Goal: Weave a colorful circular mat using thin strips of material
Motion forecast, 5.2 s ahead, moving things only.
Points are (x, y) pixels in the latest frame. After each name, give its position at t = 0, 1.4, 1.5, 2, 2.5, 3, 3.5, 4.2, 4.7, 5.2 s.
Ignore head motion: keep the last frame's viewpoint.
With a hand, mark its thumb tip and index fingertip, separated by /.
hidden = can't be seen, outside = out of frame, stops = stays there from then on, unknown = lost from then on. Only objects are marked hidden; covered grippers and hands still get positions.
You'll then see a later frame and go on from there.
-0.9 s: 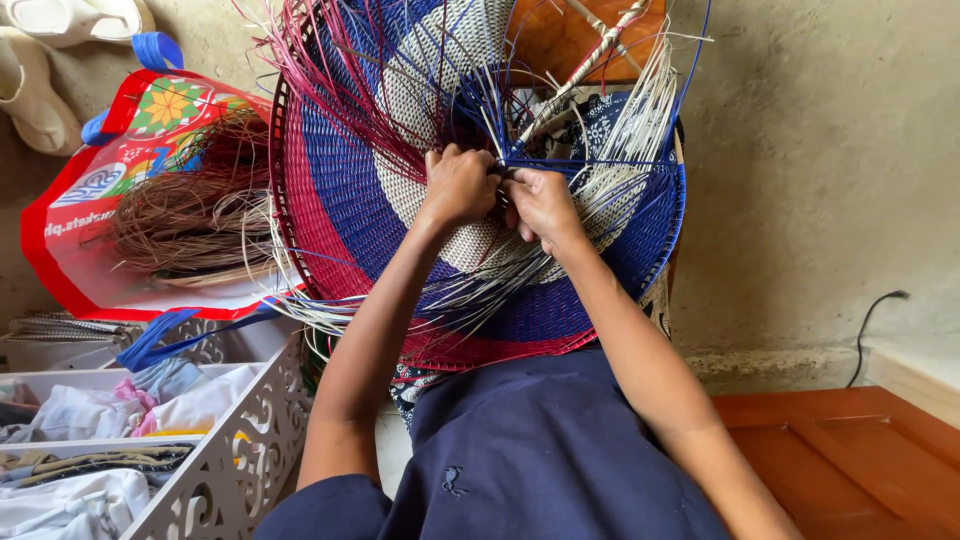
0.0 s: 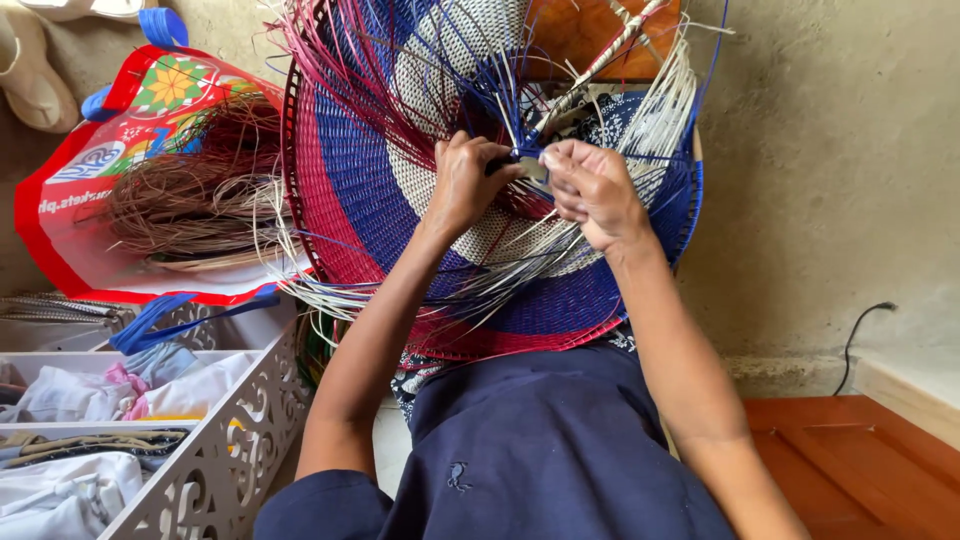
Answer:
left hand: (518, 169)/(507, 156) (490, 142)/(483, 143) (489, 143)/(483, 145) (490, 133)/(491, 140) (490, 135)/(491, 141) (500, 137)/(499, 139) (505, 170)/(499, 151) (507, 171)/(502, 168) (512, 155)/(498, 151) (511, 158)/(507, 162)
right hand: (549, 153)/(545, 161) (514, 183)/(519, 169) (514, 182)/(520, 166) (515, 183)/(515, 168) (535, 179)/(531, 176) (518, 165)/(508, 150) (562, 144)/(553, 159) (516, 132)/(507, 148) (524, 180)/(522, 166) (526, 175)/(528, 160)

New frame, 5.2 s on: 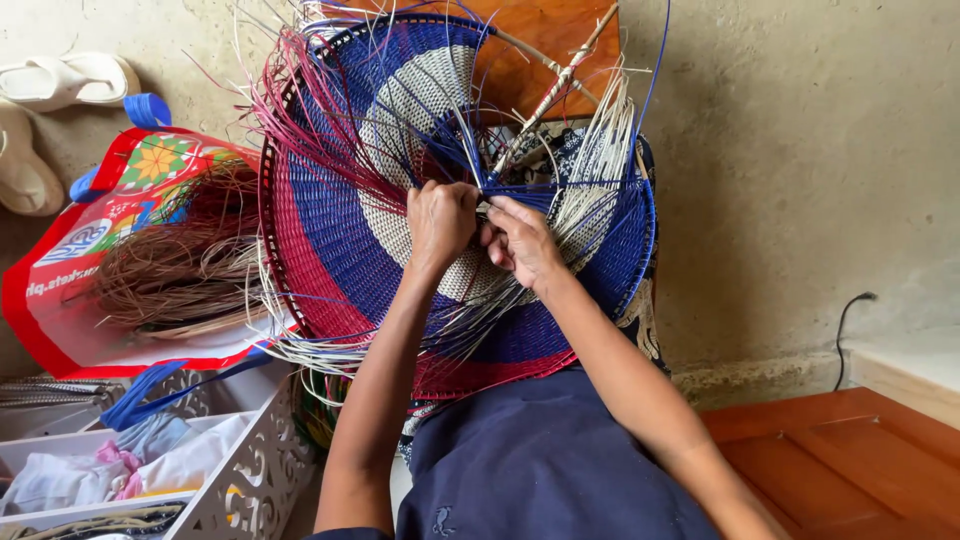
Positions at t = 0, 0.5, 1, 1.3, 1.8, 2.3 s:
left hand: (476, 195)/(473, 199) (475, 215)/(474, 200) (476, 211)/(477, 198) (479, 212)/(479, 199) (487, 210)/(487, 200) (477, 207)/(481, 203)
right hand: (491, 209)/(493, 195) (486, 210)/(484, 203) (493, 209)/(491, 212) (515, 221)/(516, 218) (550, 202)/(534, 201) (513, 225)/(513, 225)

